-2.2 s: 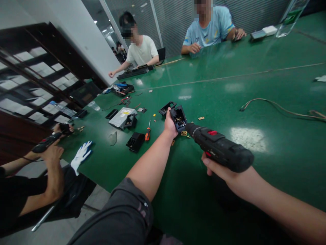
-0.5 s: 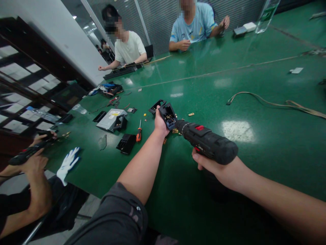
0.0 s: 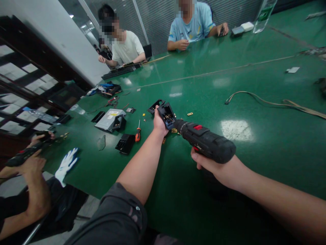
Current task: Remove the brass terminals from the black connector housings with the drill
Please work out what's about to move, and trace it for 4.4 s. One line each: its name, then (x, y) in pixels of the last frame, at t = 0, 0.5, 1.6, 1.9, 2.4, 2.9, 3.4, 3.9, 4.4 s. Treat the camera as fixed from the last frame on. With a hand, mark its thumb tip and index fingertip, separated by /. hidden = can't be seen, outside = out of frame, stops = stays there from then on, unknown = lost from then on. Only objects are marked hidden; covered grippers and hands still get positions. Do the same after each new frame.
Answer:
right hand: (188, 154)/(188, 144) (186, 153)/(186, 143) (188, 156)/(185, 133) (189, 155)/(193, 148) (189, 156)/(194, 154) (190, 156)/(195, 157) (188, 163)/(186, 150) (186, 164)/(189, 154) (187, 164)/(192, 155)

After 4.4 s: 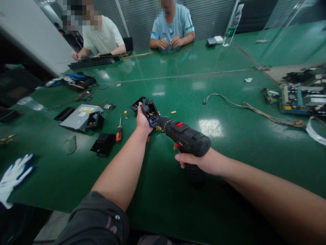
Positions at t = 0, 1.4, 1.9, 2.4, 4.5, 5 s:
black and red cordless drill: (186, 138) (188, 137) (193, 158) (209, 156) (210, 152) (215, 151)
black connector housing with brass terminals: (150, 113) (149, 112) (161, 114) (165, 118) (176, 112) (178, 112)
left hand: (138, 100)/(151, 105) (137, 100)/(150, 106) (148, 100)/(163, 108) (153, 100)/(167, 113) (164, 95)/(181, 103) (166, 97)/(183, 103)
right hand: (171, 160)/(176, 152) (178, 160)/(172, 144) (185, 182)/(188, 168) (191, 176)/(189, 150) (196, 171)/(194, 135) (196, 170)/(194, 139)

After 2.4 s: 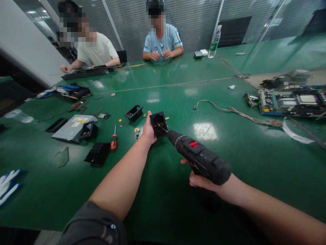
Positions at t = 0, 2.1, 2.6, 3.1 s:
black and red cordless drill: (201, 159) (201, 155) (205, 153) (206, 153)
black connector housing with brass terminals: (159, 125) (169, 119) (171, 118) (172, 118)
left hand: (147, 109)/(161, 120) (157, 103)/(173, 110) (160, 105)/(175, 110) (162, 103)/(175, 110)
right hand: (185, 180)/(182, 154) (189, 174)/(186, 139) (189, 172)/(186, 143) (189, 173)/(186, 144)

